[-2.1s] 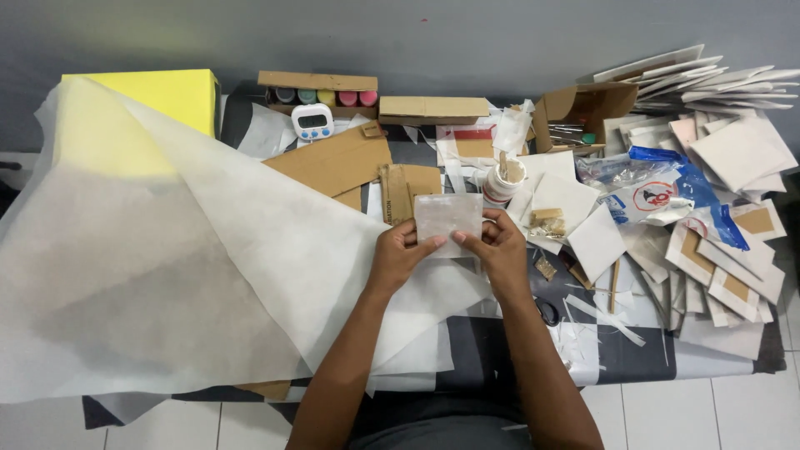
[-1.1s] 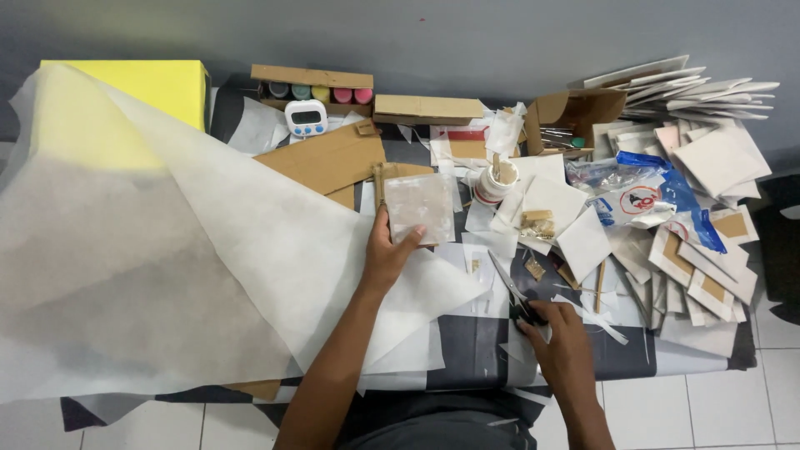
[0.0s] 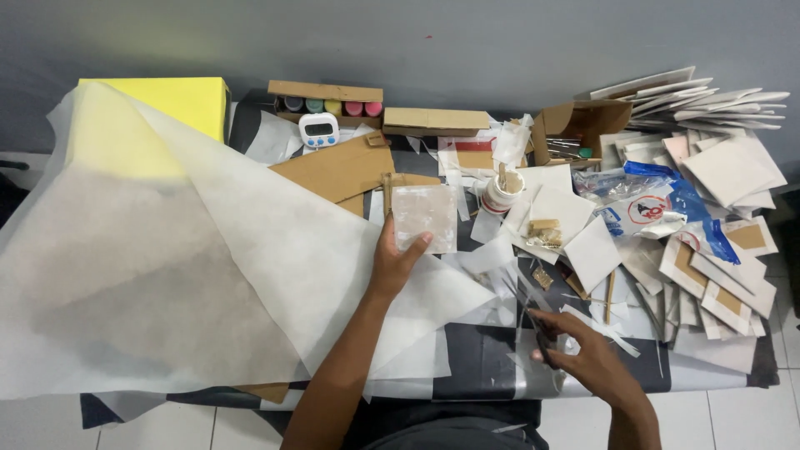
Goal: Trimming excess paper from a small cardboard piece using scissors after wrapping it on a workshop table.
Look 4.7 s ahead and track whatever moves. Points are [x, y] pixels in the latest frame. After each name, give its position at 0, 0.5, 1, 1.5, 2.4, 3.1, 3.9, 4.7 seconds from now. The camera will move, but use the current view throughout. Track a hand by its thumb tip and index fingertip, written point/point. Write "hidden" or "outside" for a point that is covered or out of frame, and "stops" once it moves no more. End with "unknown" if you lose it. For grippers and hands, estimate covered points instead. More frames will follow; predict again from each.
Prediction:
paper-wrapped cardboard square: [425, 219] [418, 217] [416, 212] [411, 210] [417, 214] [421, 217] [431, 226] [434, 229]
black-handled scissors: [532, 315] [507, 290] [461, 273] [455, 266] [459, 267] [461, 261] [466, 252] [467, 251]
left hand: [429, 234]/[411, 205] [425, 231]/[407, 203] [419, 223]/[405, 210] [415, 223]/[400, 210] [425, 225]/[407, 211] [431, 232]/[415, 211] [440, 242]/[424, 219] [440, 246]/[425, 226]
right hand: [534, 354]/[529, 312] [500, 320]/[504, 278] [452, 311]/[461, 268] [443, 301]/[457, 262] [445, 298]/[461, 261] [447, 290]/[465, 255] [451, 278]/[471, 246] [451, 279]/[472, 246]

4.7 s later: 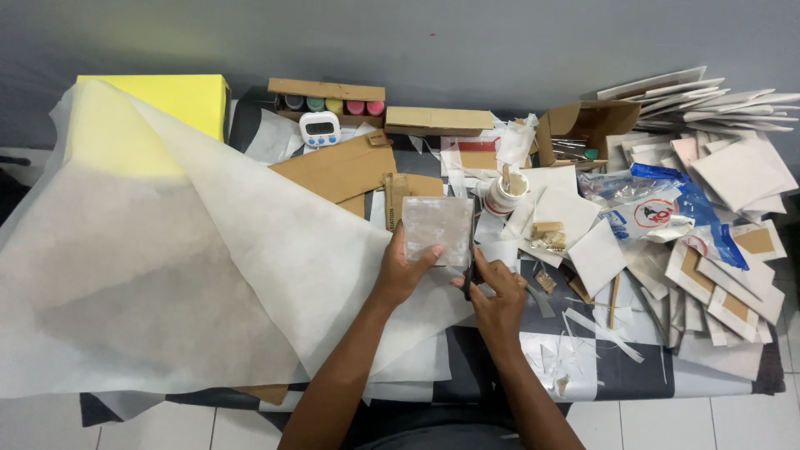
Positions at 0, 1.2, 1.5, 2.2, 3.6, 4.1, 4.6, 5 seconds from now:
paper-wrapped cardboard square: [438, 231] [457, 244] [454, 242] [441, 231] stops
black-handled scissors: [471, 254] [499, 263] [497, 265] [485, 267] [473, 273] [473, 272] [474, 269] [474, 264]
left hand: [444, 249]/[429, 228] [442, 255]/[438, 236] [439, 240]/[438, 234] [433, 237]/[427, 222] [425, 237]/[420, 221] stops
right hand: [455, 282]/[476, 248] [481, 284]/[498, 260] [476, 286]/[493, 261] [464, 289]/[483, 262] [458, 302]/[477, 272] [462, 300]/[479, 272] [460, 297]/[480, 269] [458, 290]/[477, 263]

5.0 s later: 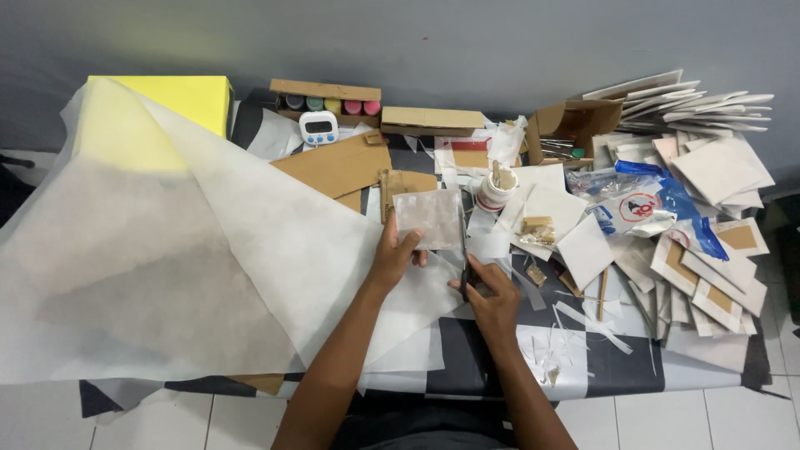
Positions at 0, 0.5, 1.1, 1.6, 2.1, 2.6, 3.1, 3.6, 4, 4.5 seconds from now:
paper-wrapped cardboard square: [429, 220] [427, 218] [426, 214] [427, 215] [432, 226] [429, 225] [431, 222] [429, 219] [435, 225] [448, 252]
black-handled scissors: [465, 256] [464, 246] [468, 249] [464, 245] [465, 248] [464, 250] [469, 243] [466, 265] [497, 255] [503, 239]
left hand: [419, 232]/[418, 212] [420, 229]/[419, 208] [421, 222]/[418, 207] [421, 224]/[419, 207] [423, 233]/[422, 218] [422, 233]/[421, 217] [424, 229]/[422, 219] [424, 227]/[421, 217] [425, 231]/[423, 225] [444, 244]/[435, 245]
right hand: [450, 282]/[468, 255] [451, 274]/[468, 246] [453, 277]/[467, 242] [451, 271]/[464, 241] [452, 272]/[468, 243] [449, 271]/[465, 242] [455, 266]/[470, 239] [452, 294]/[469, 256] [477, 274]/[497, 247] [471, 266]/[490, 239]

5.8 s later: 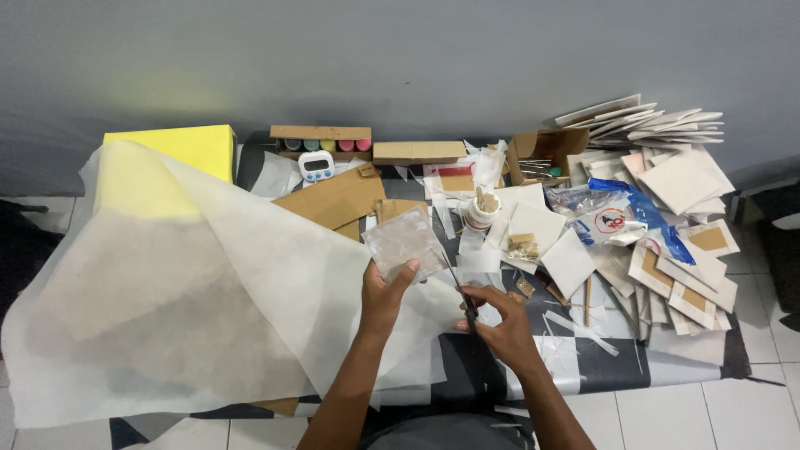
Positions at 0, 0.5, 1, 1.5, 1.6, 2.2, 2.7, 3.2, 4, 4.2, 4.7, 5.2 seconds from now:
paper-wrapped cardboard square: [405, 247] [404, 249] [410, 256] [411, 259] [413, 260] [419, 266] [422, 271] [430, 279] [422, 277] [422, 279] [426, 288] [433, 308]
black-handled scissors: [461, 291] [459, 290] [461, 292] [460, 294] [460, 294] [462, 295] [462, 296] [466, 289] [458, 289] [459, 290] [463, 294] [483, 280]
left hand: [413, 259]/[403, 250] [411, 263]/[402, 254] [416, 270]/[406, 260] [418, 271]/[408, 262] [418, 271]/[408, 262] [422, 272]/[412, 264] [430, 285]/[413, 256] [435, 290]/[425, 271] [429, 286]/[420, 281] [428, 288]/[418, 280] [429, 295]/[421, 287] [430, 317]/[430, 305]
right hand: [450, 324]/[459, 292] [454, 323]/[463, 296] [456, 325]/[465, 297] [451, 325]/[459, 298] [453, 323]/[462, 297] [453, 324]/[464, 296] [453, 327]/[463, 297] [451, 319]/[463, 290] [440, 314]/[454, 286] [442, 316]/[456, 288] [446, 315]/[459, 289] [457, 304]/[469, 276]

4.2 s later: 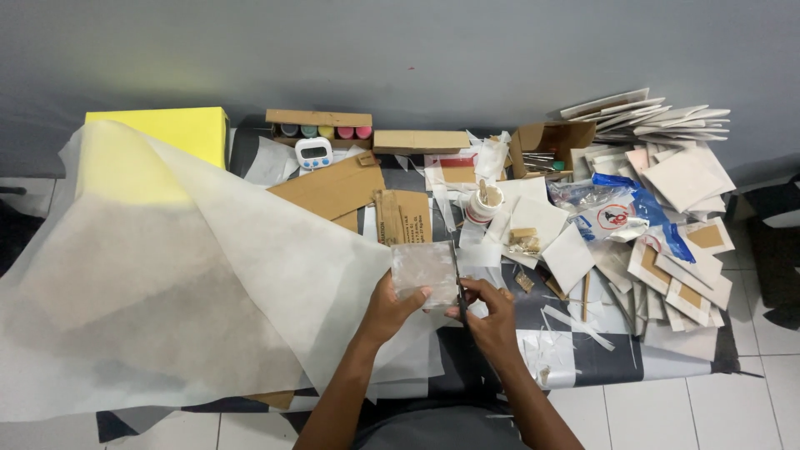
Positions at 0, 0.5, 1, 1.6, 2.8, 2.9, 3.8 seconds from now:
paper-wrapped cardboard square: [425, 275] [429, 284] [435, 304] [437, 306] [402, 256] stops
black-handled scissors: [460, 285] [464, 289] [486, 276] [504, 274] [463, 298] stops
left hand: [431, 284]/[421, 275] [432, 291]/[424, 283] [433, 314]/[433, 301] [431, 320]/[434, 303] [413, 268]/[399, 272] [413, 267]/[399, 271] [410, 268]/[397, 252]
right hand: [443, 312]/[457, 283] [447, 310]/[460, 284] [459, 300]/[472, 271] [476, 294]/[493, 272] [456, 336]/[461, 295] stops

